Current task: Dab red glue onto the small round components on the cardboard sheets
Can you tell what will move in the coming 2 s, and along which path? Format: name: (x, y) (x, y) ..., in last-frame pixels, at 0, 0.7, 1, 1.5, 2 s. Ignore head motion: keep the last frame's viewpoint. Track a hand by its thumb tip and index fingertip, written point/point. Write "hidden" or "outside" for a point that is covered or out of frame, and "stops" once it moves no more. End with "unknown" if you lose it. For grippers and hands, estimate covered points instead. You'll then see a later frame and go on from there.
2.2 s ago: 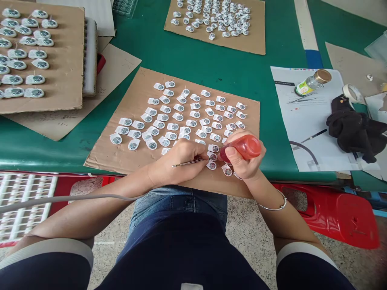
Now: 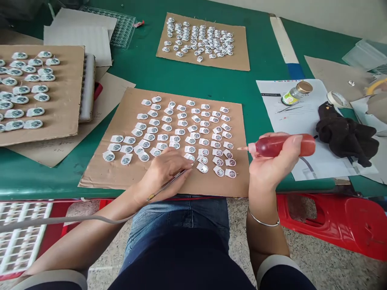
red glue squeeze bottle: (281, 146) (240, 165) (238, 165) (250, 166) (264, 151)
metal tweezers with yellow end: (166, 184) (175, 181) (175, 180) (174, 180) (175, 197)
left hand: (190, 171)/(194, 170) (194, 171)/(199, 171) (193, 171)/(199, 171) (193, 171)/(198, 170) (193, 182)/(194, 185)
right hand: (298, 136)/(273, 139) (226, 159)/(233, 155) (224, 160)/(231, 156) (243, 160)/(247, 155) (268, 145)/(265, 137)

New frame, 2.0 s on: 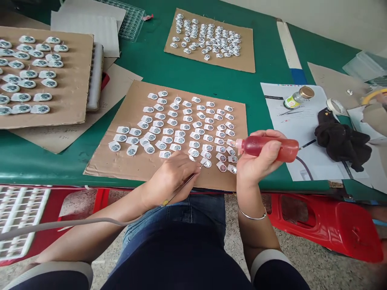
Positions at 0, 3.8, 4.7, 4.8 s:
red glue squeeze bottle: (267, 148) (259, 130) stops
metal tweezers with yellow end: (180, 188) hidden (232, 129) (231, 134)
plain silver tweezers: hidden hidden (318, 181) (300, 176)
left hand: (198, 175)/(199, 178) (207, 153)/(209, 152) (226, 144)/(224, 142) (231, 146)/(229, 143)

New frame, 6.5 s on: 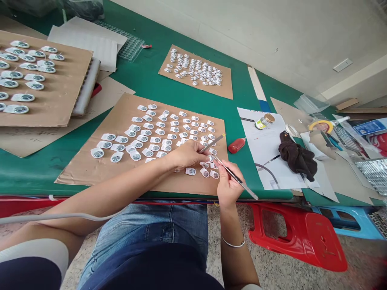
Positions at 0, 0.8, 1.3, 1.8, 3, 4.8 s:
plain silver tweezers: (237, 179) (281, 170) (281, 154) (290, 176) (228, 178) (291, 160)
right hand: (221, 167)/(221, 162) (274, 159)/(279, 154) (279, 154)/(279, 152) (289, 166)/(286, 160) (219, 166)/(220, 158) (284, 155)/(287, 151)

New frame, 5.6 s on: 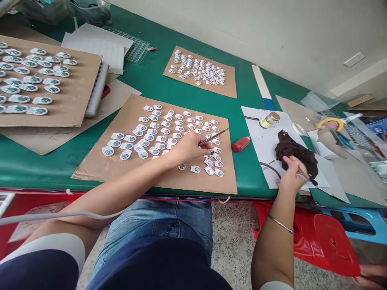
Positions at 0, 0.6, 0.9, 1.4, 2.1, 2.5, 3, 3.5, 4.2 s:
red glue squeeze bottle: (241, 144) (241, 144) (241, 144) (239, 145) (271, 127) (244, 135) (235, 139) (212, 145) (203, 149)
metal tweezers with yellow end: (212, 137) (191, 145) (160, 105) (149, 91) (174, 169) (179, 173) (180, 186) (181, 210) (182, 212)
plain silver tweezers: (302, 173) (300, 170) (282, 162) stops
left hand: (208, 153)/(210, 151) (196, 148)/(190, 152) (168, 114)/(160, 135) (168, 112)/(176, 109) (191, 168)/(197, 165) (191, 172)/(194, 174) (192, 176)/(192, 179) (193, 187)/(189, 189) (193, 189)/(190, 189)
right hand: (295, 162)/(290, 157) (297, 164)/(300, 157) (286, 161)/(287, 149) (248, 149)/(241, 136) (269, 140)/(262, 133) (259, 138)/(245, 132) (250, 141)/(234, 139) (209, 150)/(209, 152) (198, 155)/(202, 156)

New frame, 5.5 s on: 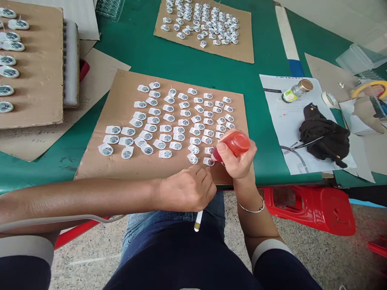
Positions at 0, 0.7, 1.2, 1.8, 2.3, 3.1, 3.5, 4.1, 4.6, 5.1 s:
red glue squeeze bottle: (232, 146) (236, 148) (242, 156) (243, 161) (244, 161) (243, 162) (243, 162) (241, 162) (293, 151) (237, 138)
metal tweezers with yellow end: (200, 213) (195, 196) (194, 175) (195, 174) (194, 174) (194, 165) (194, 164) (194, 162) (190, 153) (164, 174)
left hand: (211, 185)/(206, 184) (207, 176)/(201, 181) (206, 170)/(209, 173) (208, 170)/(206, 175) (208, 170)/(206, 175) (208, 167)/(206, 171) (207, 166)/(206, 170) (206, 166)/(207, 169) (208, 161)/(208, 162) (184, 171)/(188, 173)
right hand: (216, 145)/(220, 146) (220, 145)/(226, 147) (225, 153)/(232, 153) (228, 156)/(233, 157) (230, 156)/(234, 157) (231, 158)/(234, 159) (231, 159)/(233, 159) (229, 159)/(231, 158) (315, 146)/(283, 142) (234, 132)/(229, 130)

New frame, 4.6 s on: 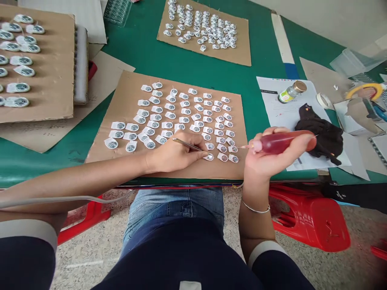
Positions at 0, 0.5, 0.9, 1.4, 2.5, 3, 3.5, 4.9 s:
red glue squeeze bottle: (284, 143) (233, 130) (231, 133) (214, 137) (211, 136) (212, 135) (215, 137) (222, 158)
metal tweezers with yellow end: (189, 146) (166, 164) (172, 163) (172, 195) (172, 195) (170, 194) (168, 185) (172, 138)
left hand: (207, 153)/(207, 154) (184, 162)/(188, 164) (186, 160)/(189, 163) (186, 172)/(182, 176) (186, 171)/(182, 175) (187, 171)/(181, 177) (182, 167)/(181, 173) (185, 150)/(187, 152)
right hand: (304, 137)/(275, 135) (230, 124)/(226, 123) (226, 129)/(222, 128) (199, 136)/(202, 137) (196, 134)/(200, 135) (198, 132)/(202, 134) (200, 135)/(206, 136) (212, 155)/(217, 149)

